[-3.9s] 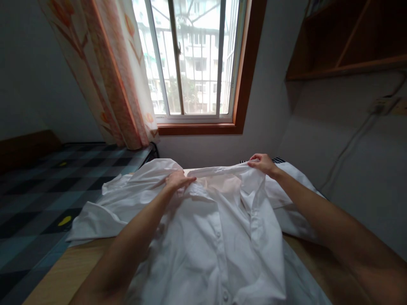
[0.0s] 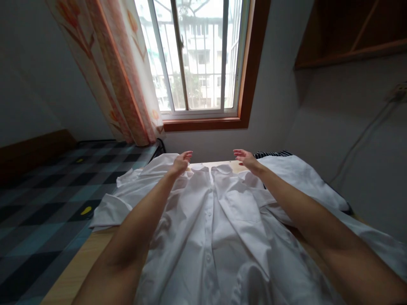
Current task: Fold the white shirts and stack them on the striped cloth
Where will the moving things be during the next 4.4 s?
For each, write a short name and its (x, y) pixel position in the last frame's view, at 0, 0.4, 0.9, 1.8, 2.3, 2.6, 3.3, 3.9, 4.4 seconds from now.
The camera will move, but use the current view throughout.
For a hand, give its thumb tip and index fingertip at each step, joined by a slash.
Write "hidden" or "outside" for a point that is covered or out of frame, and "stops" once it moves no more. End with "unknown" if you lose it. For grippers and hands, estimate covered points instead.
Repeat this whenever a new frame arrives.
white button-up shirt: (214, 232) (214, 230) (215, 230) (215, 228) (215, 226) (216, 226) (224, 238) (226, 243) (227, 246)
left hand: (189, 159)/(194, 155) (198, 185)/(201, 185) (198, 179)/(196, 178) (193, 170)/(195, 171) (203, 170)/(200, 172) (202, 165)/(201, 163) (229, 226)/(230, 205) (229, 223)/(230, 204) (226, 216)/(229, 201)
right hand: (237, 159)/(233, 153) (226, 185)/(226, 185) (227, 181)/(226, 173) (239, 169)/(237, 170) (235, 164)/(237, 167) (235, 160)/(236, 161) (235, 252)/(231, 217) outside outside

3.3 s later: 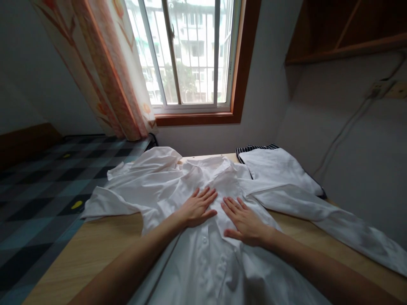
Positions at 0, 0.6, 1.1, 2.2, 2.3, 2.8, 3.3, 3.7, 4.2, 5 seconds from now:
white button-up shirt: (213, 224) (214, 227) (214, 229) (207, 221) (206, 219) (206, 217) (207, 215) (206, 213) stops
left hand: (217, 213)/(219, 194) (217, 210)/(219, 194) (214, 203)/(217, 191) (215, 207)/(217, 193) (214, 204)/(216, 193) (197, 174)/(192, 161) (195, 173)/(196, 166) (194, 161)/(195, 161) (194, 169)/(194, 172) (195, 166)/(195, 163)
right hand: (222, 234)/(219, 205) outside/(221, 285) (253, 302)/(254, 301) (200, 171)/(203, 160) (200, 174)/(203, 166) (214, 165)/(211, 159) (206, 169)/(206, 159) (218, 161)/(212, 160) (210, 170)/(214, 172) (205, 169)/(205, 169)

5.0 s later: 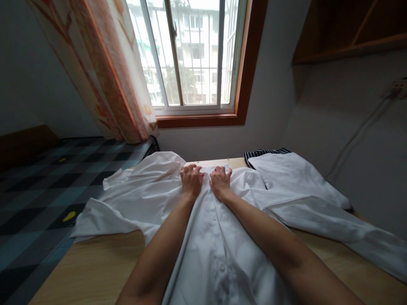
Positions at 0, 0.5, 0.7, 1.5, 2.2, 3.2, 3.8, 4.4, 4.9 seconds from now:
left hand: (201, 174)/(202, 171) (196, 175)/(200, 172) (196, 175)/(199, 172) (199, 170)/(200, 171) (200, 171)/(201, 173) (206, 172)/(206, 173) (207, 172)/(207, 174) stops
right hand: (212, 177)/(212, 176) (215, 176)/(213, 175) (205, 172)/(205, 171) (211, 178)/(211, 170) (210, 176)/(211, 176) (211, 173)/(208, 172) stops

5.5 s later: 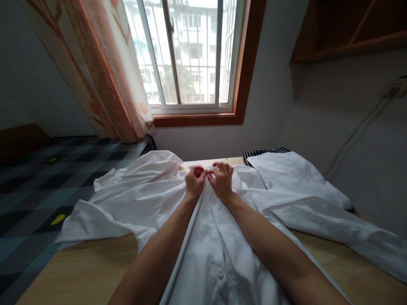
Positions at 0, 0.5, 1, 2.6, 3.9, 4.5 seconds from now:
white button-up shirt: (214, 230) (214, 229) (214, 230) (214, 224) (221, 251) (219, 247)
left hand: (206, 171)/(203, 170) (206, 172)/(204, 171) (204, 175)/(201, 162) (200, 156)/(198, 159) (214, 230)/(213, 206) (209, 216)/(213, 210)
right hand: (208, 172)/(207, 173) (210, 169)/(209, 171) (209, 174)/(214, 162) unknown

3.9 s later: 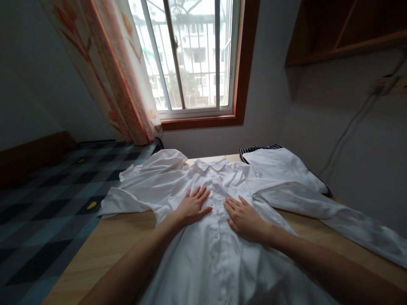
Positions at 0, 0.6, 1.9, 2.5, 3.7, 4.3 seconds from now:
left hand: (211, 208)/(211, 192) (208, 199)/(211, 194) (211, 180)/(212, 183) (213, 180)/(213, 184) (212, 179)/(214, 182) (210, 180)/(214, 179)
right hand: (228, 219)/(222, 204) (211, 182)/(214, 180) (216, 179)/(215, 180) (216, 178)/(215, 179) (215, 179)/(216, 180) (220, 202)/(218, 190)

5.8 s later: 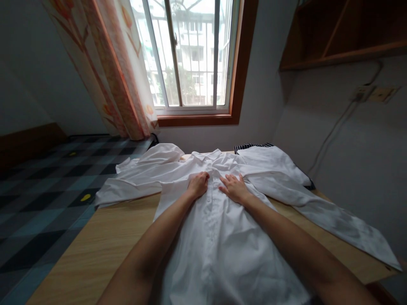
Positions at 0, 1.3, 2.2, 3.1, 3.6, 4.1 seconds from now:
right hand: (220, 187)/(220, 178) (215, 182)/(217, 180) (213, 178)/(212, 178) stops

